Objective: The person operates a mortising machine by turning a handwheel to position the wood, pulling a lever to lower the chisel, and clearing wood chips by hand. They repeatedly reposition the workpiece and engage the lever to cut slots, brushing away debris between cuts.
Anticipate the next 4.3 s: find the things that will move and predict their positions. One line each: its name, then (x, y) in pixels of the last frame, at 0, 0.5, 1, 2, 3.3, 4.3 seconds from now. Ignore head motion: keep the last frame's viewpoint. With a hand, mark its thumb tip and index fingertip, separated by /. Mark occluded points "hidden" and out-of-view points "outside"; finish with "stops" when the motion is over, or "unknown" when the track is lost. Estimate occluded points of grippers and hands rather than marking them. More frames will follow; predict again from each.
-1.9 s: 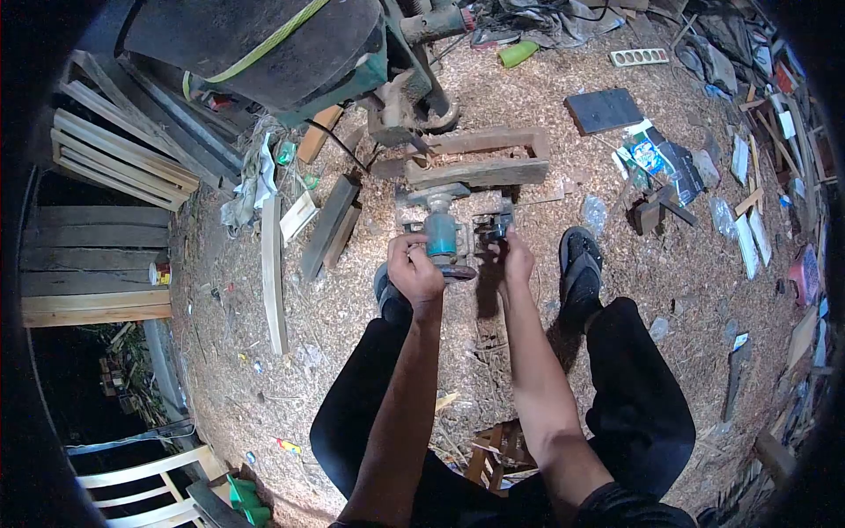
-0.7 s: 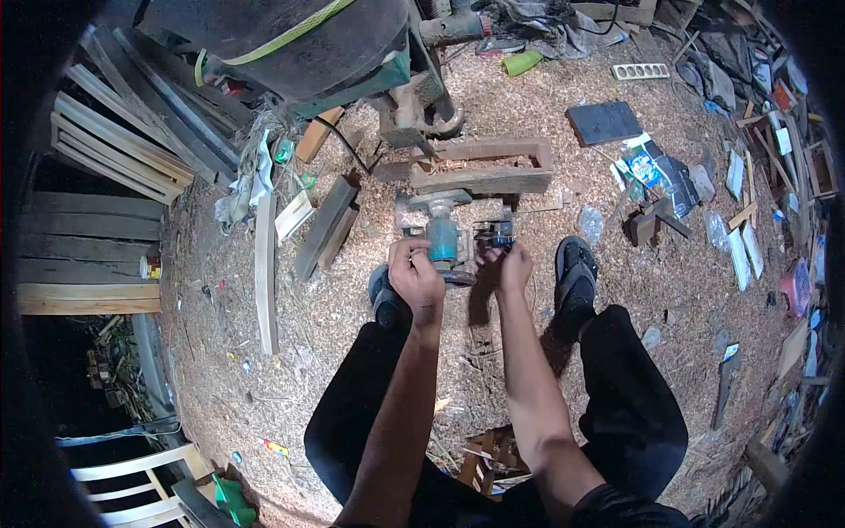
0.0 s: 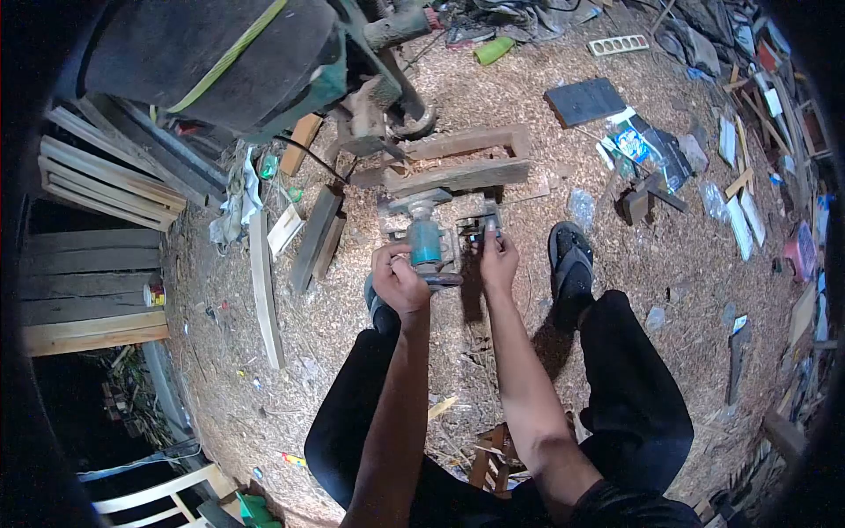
teal feed lever with black grip: (374, 11) (374, 11) (374, 11) outside hidden hidden
left hand: (398, 259)/(407, 252) (398, 262)/(405, 255) (90, 156)/(91, 144) unknown
right hand: (500, 225)/(485, 234) outside/(500, 39) unknown

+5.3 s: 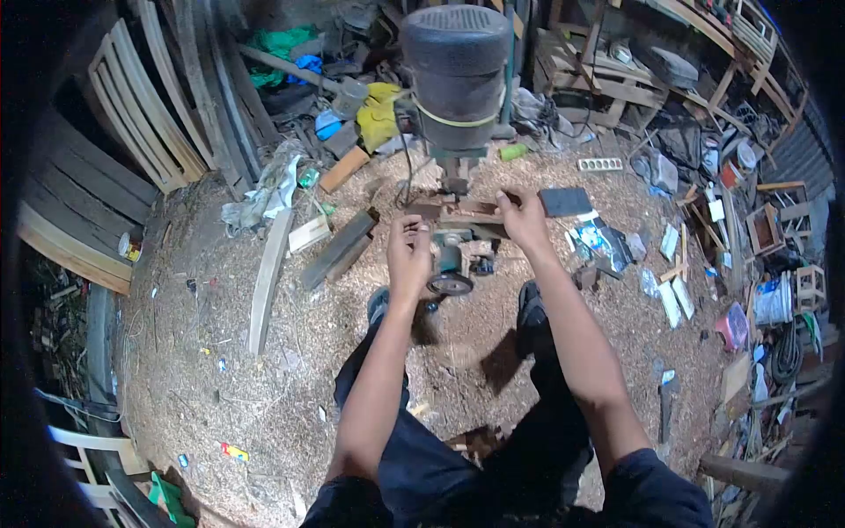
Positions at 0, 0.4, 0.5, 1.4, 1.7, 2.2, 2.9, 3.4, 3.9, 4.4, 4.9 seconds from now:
teal feed lever with black grip: (510, 33) (510, 33) (510, 33) (510, 33) (510, 33) (510, 33) (518, 41) (538, 93) (517, 201) (505, 225) (507, 228)
left hand: (425, 226)/(419, 219) (399, 169)/(389, 158) (398, 148)/(381, 133) (391, 128)/(381, 108) (435, 104)/(411, 78) (447, 10)/outside (438, 20)/(441, 9) (445, 38)/(433, 30) (448, 239)/(438, 224) (443, 307)/(434, 293) (441, 316)/(439, 298)
right hand: (498, 193)/(501, 191) (493, 184)/(496, 176) (490, 175)/(493, 169) (527, 106)/(525, 104) (595, 109)/(595, 104) (543, 5)/(550, 8) outside (574, 30)/(541, 47) (510, 254)/(519, 236) (502, 287)/(515, 271) (503, 296)/(517, 277)

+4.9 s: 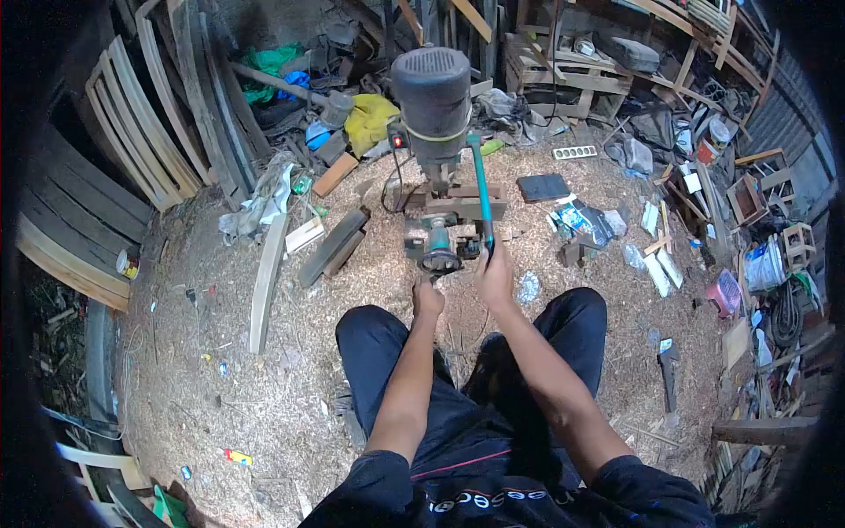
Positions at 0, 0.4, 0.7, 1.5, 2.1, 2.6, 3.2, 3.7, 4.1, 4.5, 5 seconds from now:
teal feed lever with black grip: (483, 193) (488, 100) (487, 93) (474, 86) stops
black ball-knob handle: (429, 282) (426, 283) (429, 281) (429, 279) (431, 279) (433, 278) (429, 277) (434, 274) (452, 275) (450, 280) (446, 280)
left hand: (433, 288)/(429, 272) (431, 284)/(427, 276) (436, 281)/(435, 274) (434, 283)/(430, 278) (435, 282)/(433, 272) (405, 265)/(418, 268) (396, 257)/(413, 259) stops
right hand: (486, 251)/(496, 234) (484, 74)/(489, 88) (481, 33)/(486, 50) (482, 88)/(488, 81) (473, 279)/(473, 261) (432, 286)/(465, 247) (426, 283)/(462, 248) (427, 280)/(461, 250) (448, 280)/(466, 247) (440, 273)/(446, 284) (432, 273)/(442, 284)

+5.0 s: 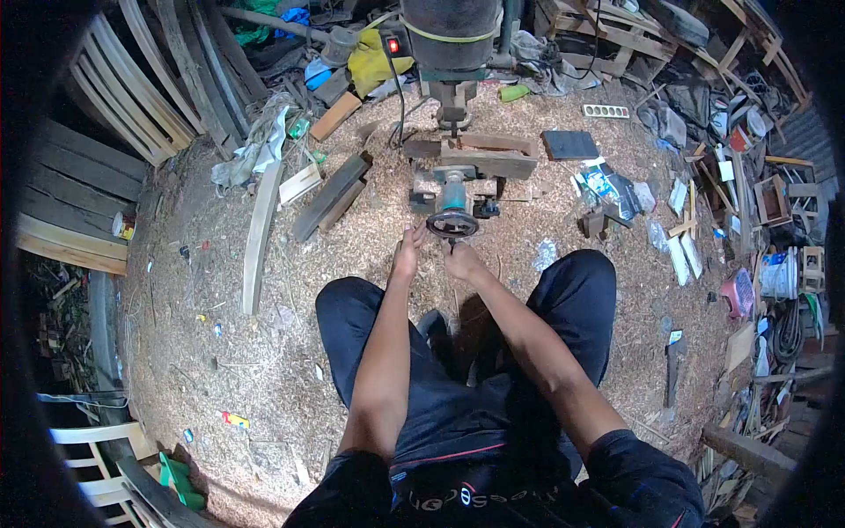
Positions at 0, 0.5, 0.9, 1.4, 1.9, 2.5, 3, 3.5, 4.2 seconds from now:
teal feed lever with black grip: (508, 17) (508, 17) outside outside outside (526, 9) (547, 28) (546, 34) (542, 49)
left hand: (405, 222)/(423, 220) (402, 46)/(395, 29) outside outside outside outside outside outside outside
right hand: (439, 240)/(451, 251) (503, 54)/(515, 59) outside outside outside outside outside outside/(561, 31) (520, 52)/(536, 56)

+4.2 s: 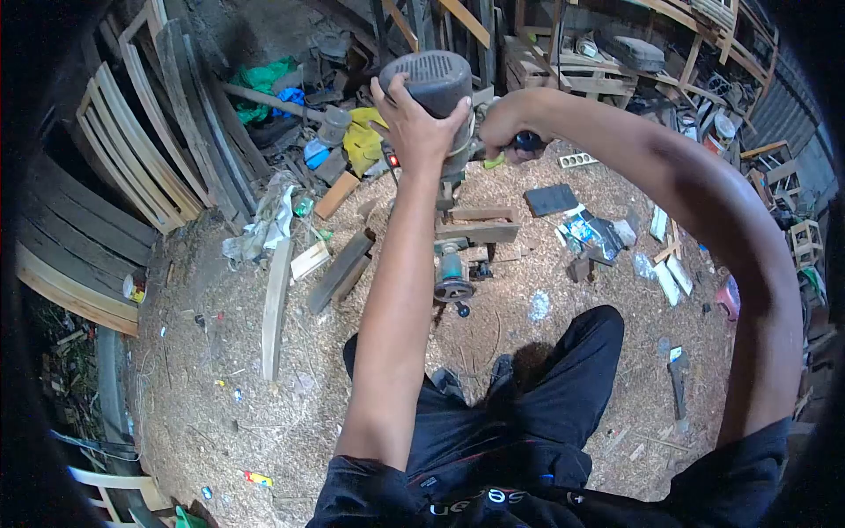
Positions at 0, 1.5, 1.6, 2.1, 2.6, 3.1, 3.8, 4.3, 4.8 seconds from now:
teal feed lever with black grip: (508, 135) (492, 225) (492, 227) (490, 226) (488, 224) (501, 114) (477, 54) (472, 53) (478, 111)
left hand: (464, 105)/(401, 75) (471, 130)/(410, 99) (471, 134)/(412, 103) (470, 130)/(412, 100) (466, 129)/(410, 101) (461, 98)/(403, 70) (387, 20)/(393, 22) (380, 17)/(396, 18) (397, 203)/(394, 199)
right hand: (487, 155)/(499, 156) (495, 283)/(507, 262) (495, 284)/(505, 262) (492, 287)/(505, 265) (490, 289)/(505, 265) (507, 66)/(495, 84) outside outside (537, 183)/(550, 182)

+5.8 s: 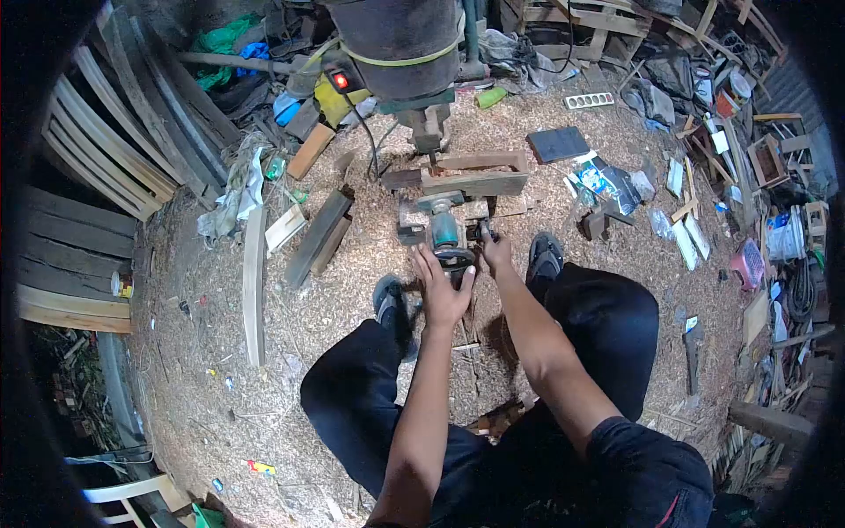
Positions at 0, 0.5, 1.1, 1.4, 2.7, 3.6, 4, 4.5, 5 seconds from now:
teal feed lever with black grip: (470, 24) (470, 24) (470, 24) (470, 24) outside (486, 15) (512, 88) (505, 156) (494, 175)
left hand: (470, 269)/(420, 245) (472, 270)/(420, 245) (473, 272)/(419, 245) (474, 273)/(420, 245) outside outside outside (441, 180)/(406, 128) (427, 243)/(407, 209)
right hand: (482, 229)/(484, 235) (487, 229)/(478, 234) (494, 230)/(473, 231) (489, 226)/(475, 239) outside outside (570, 53)/(545, 88) (541, 248)/(511, 202) (499, 261)/(516, 229)

